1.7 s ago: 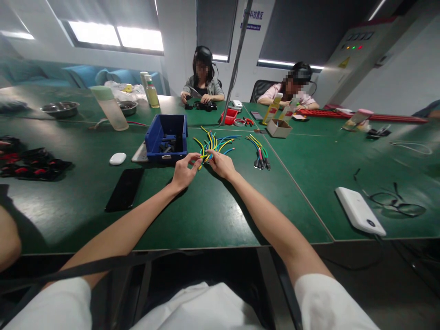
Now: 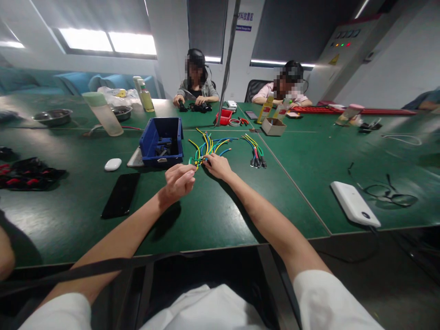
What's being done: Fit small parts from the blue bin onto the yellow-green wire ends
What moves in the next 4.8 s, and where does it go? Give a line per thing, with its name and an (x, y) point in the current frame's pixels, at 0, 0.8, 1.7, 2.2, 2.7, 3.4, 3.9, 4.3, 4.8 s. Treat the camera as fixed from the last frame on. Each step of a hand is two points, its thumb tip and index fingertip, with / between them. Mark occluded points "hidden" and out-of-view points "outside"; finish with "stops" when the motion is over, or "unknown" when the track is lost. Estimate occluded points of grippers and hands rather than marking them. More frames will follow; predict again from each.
left hand: (193, 179)/(195, 176) (205, 183)/(209, 182) (209, 184)/(211, 179) (207, 185)/(209, 181) (208, 187)/(211, 184) (194, 168)/(199, 164) (175, 155)/(174, 157) (178, 155)/(174, 160) (179, 154)/(172, 160)
right hand: (204, 162)/(204, 158) (203, 159)/(205, 155) (214, 151)/(204, 156) (200, 159)/(199, 158) (199, 158)/(201, 161) (211, 150)/(208, 154) stops

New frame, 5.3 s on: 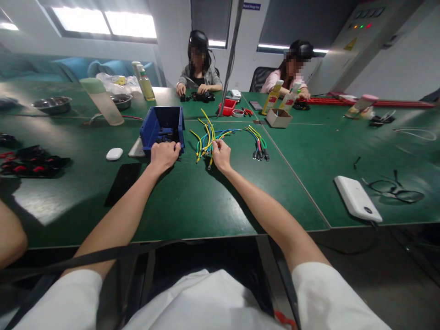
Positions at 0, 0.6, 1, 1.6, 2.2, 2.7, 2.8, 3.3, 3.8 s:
yellow-green wire with ring terminal: (212, 135) (213, 135) (213, 135) (213, 135) (214, 134) (219, 132) (221, 133) (222, 132) (224, 135)
small black insulating sleeve: hidden hidden hidden hidden (175, 142) (190, 149) (192, 153) (196, 160) (195, 159)
left hand: (180, 144)/(175, 150) (182, 145)/(174, 150) (184, 145)/(173, 149) (179, 146)/(177, 144) (173, 144)/(178, 140) (191, 152)/(194, 149) (194, 155)/(197, 153) (198, 160)/(202, 158) (198, 160)/(201, 158)
right hand: (214, 141)/(212, 144) (214, 141)/(212, 144) (214, 141)/(212, 144) (214, 141)/(212, 144) (214, 141)/(213, 144) (216, 140)/(216, 142) (217, 139)/(217, 141) (208, 144)/(216, 141) (210, 152)/(215, 147)

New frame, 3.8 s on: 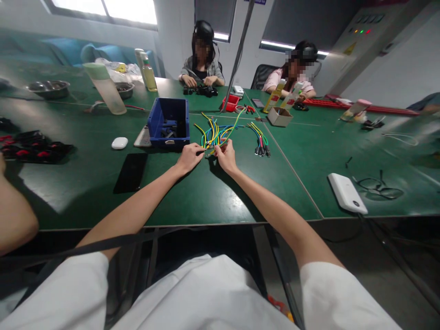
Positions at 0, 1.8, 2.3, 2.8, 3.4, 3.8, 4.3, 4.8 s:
yellow-green wire with ring terminal: (231, 130) (232, 136) (239, 134) (238, 133) (246, 138) (246, 137) (234, 136) (238, 135)

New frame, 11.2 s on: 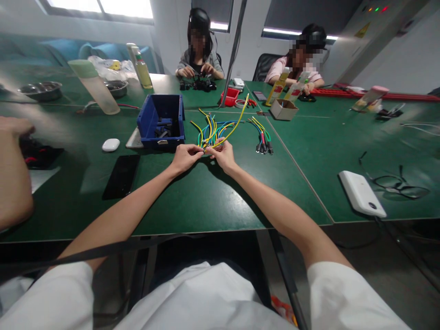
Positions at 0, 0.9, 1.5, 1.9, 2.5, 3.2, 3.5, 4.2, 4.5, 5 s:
yellow-green wire with ring terminal: (235, 126) (234, 125) (234, 126) (235, 126) (236, 125) (234, 126) (234, 126) (235, 128) (237, 130) (242, 132)
right hand: (207, 149)/(216, 144) (206, 150)/(215, 145) (206, 150)/(214, 146) (204, 151)/(210, 149) (204, 151)/(209, 150) (203, 152)/(207, 151) (202, 152)/(206, 152) (202, 154)/(208, 153) (203, 152)/(208, 151) (205, 149)/(210, 149)

